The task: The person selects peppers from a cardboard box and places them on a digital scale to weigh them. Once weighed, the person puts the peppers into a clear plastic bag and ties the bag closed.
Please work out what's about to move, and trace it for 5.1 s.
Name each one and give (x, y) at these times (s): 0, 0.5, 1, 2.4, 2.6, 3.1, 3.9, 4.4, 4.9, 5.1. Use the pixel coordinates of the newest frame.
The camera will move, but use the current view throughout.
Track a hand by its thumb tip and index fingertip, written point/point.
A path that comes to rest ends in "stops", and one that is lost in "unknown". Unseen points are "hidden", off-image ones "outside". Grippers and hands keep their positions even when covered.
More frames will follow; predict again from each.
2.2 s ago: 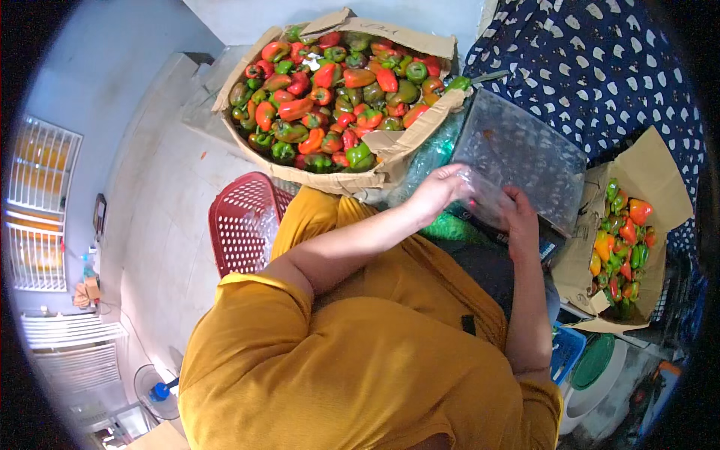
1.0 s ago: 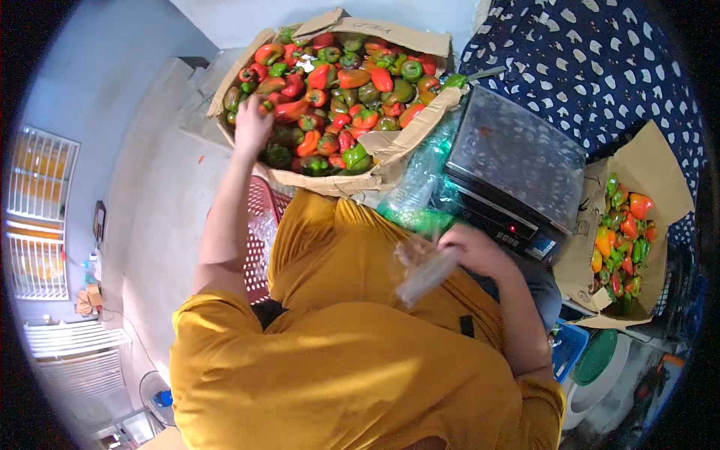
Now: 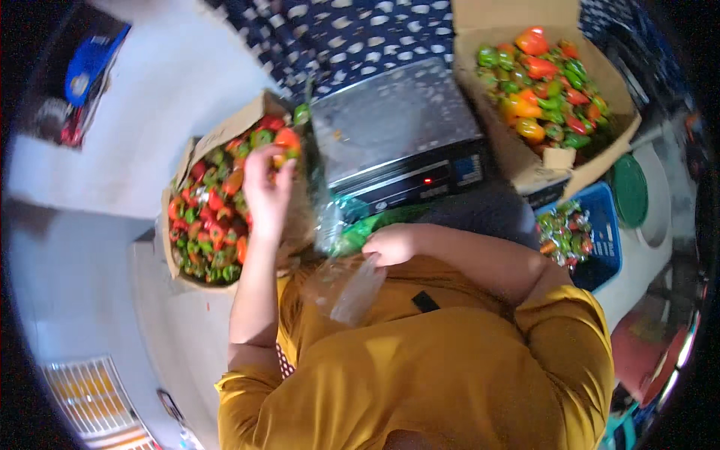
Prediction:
clear plastic bag: (353, 290) (343, 283) (343, 242) (269, 241) (263, 237) stops
round red pepper: (278, 161) (369, 116) (359, 123) stops
green pepper with red patch: hidden hidden hidden hidden hidden hidden hidden (533, 72) (434, 91) (427, 114)
left hand: (286, 163)/(278, 153) (383, 147)/(381, 130) (328, 232)/(329, 223) (254, 232)/(252, 230) (247, 229)/(246, 223) (247, 229)/(248, 225) (247, 231)/(247, 221) (249, 229)/(250, 222) (249, 229)/(249, 227) (248, 228)/(248, 228)
right hand: (376, 265)/(374, 258) (362, 250)/(363, 248) (376, 219)/(374, 210) (395, 107)/(410, 100) (423, 97)/(430, 94) (427, 92)/(430, 90) (504, 93)/(511, 76) (537, 74)/(538, 67) (440, 98)/(450, 93) (431, 122)/(447, 116)

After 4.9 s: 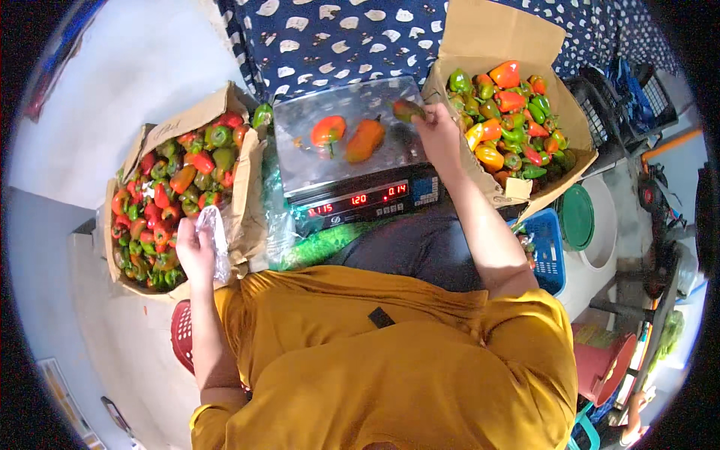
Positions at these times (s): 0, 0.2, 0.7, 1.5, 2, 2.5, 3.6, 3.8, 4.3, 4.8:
clear plastic bag: (215, 242) (214, 243) (215, 242) (323, 234) (326, 216) (325, 201) (339, 180) (329, 174) (309, 178) (305, 177)
long orange pepper: (364, 141) (364, 141) (364, 141) (364, 141) (371, 129) (317, 192) (330, 188) (321, 185) (307, 192) (299, 160)
green pepper with red patch: (407, 110) (396, 131) stops
left hand: (199, 231)/(199, 229) (198, 230)/(198, 230) (200, 230)/(200, 224) (317, 233)/(319, 221) (373, 139)/(360, 110) (328, 207)/(317, 174) (336, 206)/(319, 169) (329, 205)/(307, 177) (313, 205)/(300, 184) (291, 171)/(276, 171)
right hand: (411, 118)/(422, 114) (399, 140)/(416, 136) (423, 125)/(431, 133) (343, 226)/(340, 225) (353, 217)/(340, 213) (340, 201)/(333, 169) (343, 229)/(328, 193) (336, 223)/(320, 196) (328, 196)/(323, 188) (317, 209)/(314, 196)

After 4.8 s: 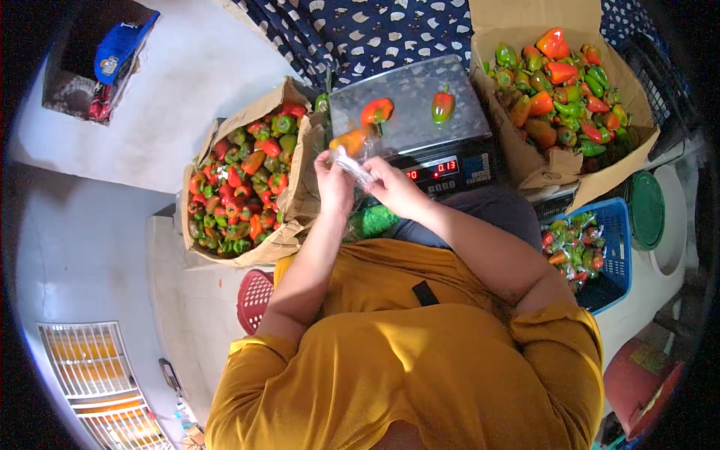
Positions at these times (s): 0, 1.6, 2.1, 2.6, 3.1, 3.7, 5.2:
clear plastic bag: (357, 155) (352, 155) (354, 149) (365, 171) (362, 171) (356, 152) (349, 196)
long orange pepper: (352, 141) (364, 151) (367, 143) hidden hidden (362, 133) (382, 187)
green pepper with red patch: (442, 107) (442, 107) (442, 107) (442, 107) (393, 104) (366, 157) (365, 175)
left hand: (343, 150)/(332, 151) (374, 162)/(355, 146) (367, 159)/(351, 128) (434, 92)/(415, 65) (396, 122)/(383, 83) (372, 167)/(359, 149) (355, 188)/(340, 177)
right hand: (367, 184)/(365, 172) (365, 193)/(363, 193) (369, 192)/(362, 191) (379, 173)/(369, 153) (377, 180)/(369, 158) (366, 201)/(348, 173) (338, 256)/(313, 237)

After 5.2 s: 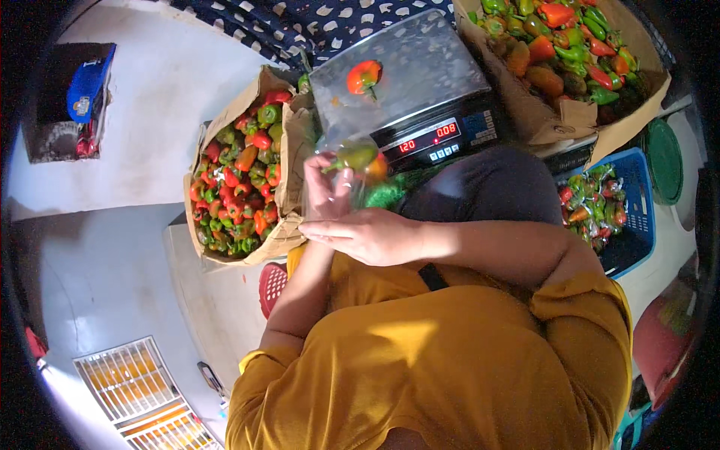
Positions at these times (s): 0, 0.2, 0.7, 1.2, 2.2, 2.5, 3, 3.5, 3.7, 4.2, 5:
clear plastic bag: (341, 180) (310, 147) (322, 140) (339, 146) (342, 136) (344, 132) (351, 131) (351, 135) (347, 138) (344, 141) (329, 107)
long orange pepper: (376, 165) (355, 124) (352, 121) (351, 121) (352, 114) (355, 110) (363, 111) (363, 110) (349, 113) (345, 119) (319, 74)
green pepper with red patch: (357, 154) (321, 109) (330, 115) (364, 148) (367, 146) (368, 145) (370, 146) (380, 154) (373, 156) (374, 155) (357, 115)
left hand: (348, 170)/(330, 161) (296, 129)/(298, 120) (306, 127)/(306, 116) (338, 135)/(338, 130) (362, 131)/(342, 110) (363, 130)/(340, 106) (357, 119)/(348, 104) (333, 122)/(348, 101) (321, 124)/(342, 109) (318, 124)/(342, 111) (315, 86)/(305, 75)
right hand: (338, 247)/(308, 232) (343, 197)/(321, 171) (371, 142)/(377, 122) (375, 128)/(379, 127) (358, 152)/(366, 139) (365, 117)/(373, 100) (377, 107)/(371, 113) (373, 104)/(365, 105) (370, 108)/(369, 116) (369, 107)/(367, 113) (347, 135)/(363, 109)

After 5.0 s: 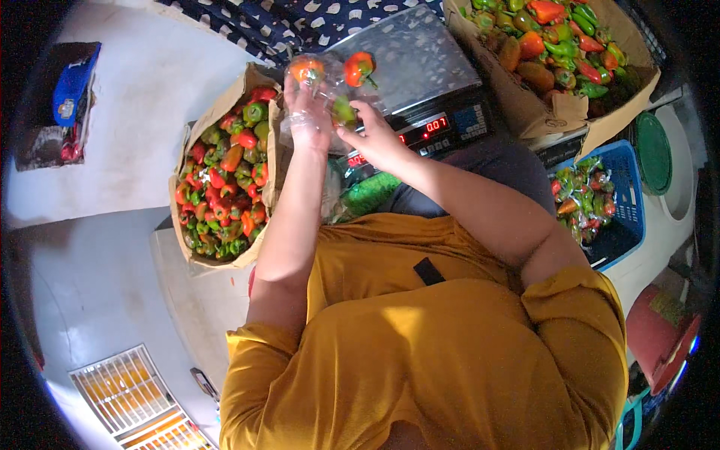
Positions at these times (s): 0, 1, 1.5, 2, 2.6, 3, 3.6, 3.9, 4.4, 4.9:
clear plastic bag: (316, 103) (321, 116) (322, 114) (326, 129) (326, 145) (315, 157) (325, 125) (322, 120) (320, 117) (314, 125)
round red pepper: (359, 69) (359, 69) (359, 69) (359, 69) (359, 69) (359, 69) (359, 69) (359, 69) (359, 69) (390, 68)
long orange pepper: (306, 71) (325, 73) (324, 77) (328, 87) (322, 101) (300, 123) (313, 90) stops
green pepper with red patch: (344, 111) (341, 119) (340, 106) (344, 105) (350, 93) (332, 113) (348, 77) (346, 88) stops
left hand: (301, 82)/(291, 72) (336, 137)/(323, 110) (345, 122)/(329, 91) (336, 123)/(329, 127) (340, 114)/(340, 125) (340, 127)/(329, 141) (353, 124)/(343, 96) (361, 147)/(357, 123) (343, 140)/(348, 131) (397, 81)/(380, 61)
right hand: (335, 132)/(350, 106) (335, 162)/(326, 155) (332, 177)/(305, 166) (331, 214)/(332, 214) (334, 247)/(335, 248) (336, 255)/(339, 255) (352, 156)/(340, 153) (364, 133)/(348, 117) (345, 165)/(332, 153) (354, 167)/(345, 163)

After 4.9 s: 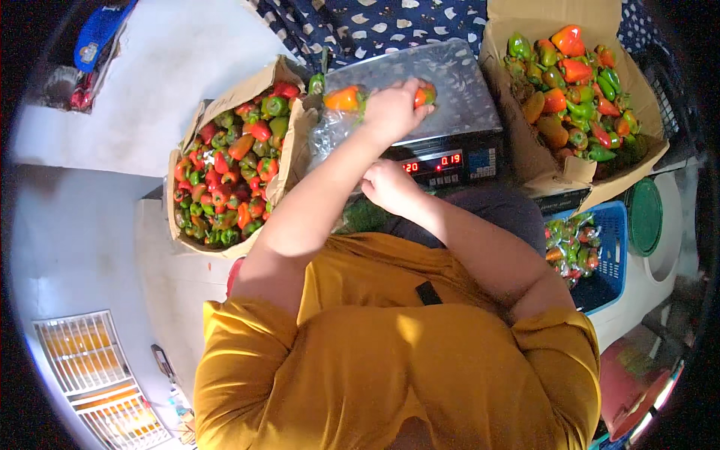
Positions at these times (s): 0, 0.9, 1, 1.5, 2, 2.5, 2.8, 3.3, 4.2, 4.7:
clear plastic bag: (335, 133) (349, 123) (348, 124) (343, 133) (346, 164) (354, 208) (387, 152) (399, 161) (383, 141) (422, 126)
round red pepper: (424, 96) (356, 117) (345, 110) (336, 111) (338, 175) (351, 192) (358, 202) (353, 211) (384, 145) (402, 153)
long orange pepper: (343, 99) (343, 99) (343, 99) (343, 99) (336, 130) (385, 208) (381, 212) (366, 227) (360, 172) (390, 188)
green pepper with red patch: (376, 104) (376, 104) (376, 104) (376, 104) (383, 134) (404, 179) (415, 203) (408, 218) (408, 191) (362, 134)
left hand: (426, 109)/(414, 86) (345, 132)/(355, 123) (342, 126)/(343, 114) (356, 115)/(321, 105) (309, 221)/(332, 185) (376, 179)/(375, 162) (364, 144)/(374, 144) (388, 137)/(396, 125) (314, 96)/(339, 100) (377, 187)/(393, 164)
right hand: (366, 182)/(358, 176) (364, 178)/(341, 139) (362, 191)/(333, 154) (351, 212)/(316, 180) (369, 179)/(350, 132) (354, 216)/(326, 201) (387, 148)/(356, 147) (363, 206)/(345, 191) (400, 119)/(381, 130) (406, 123)/(379, 125)

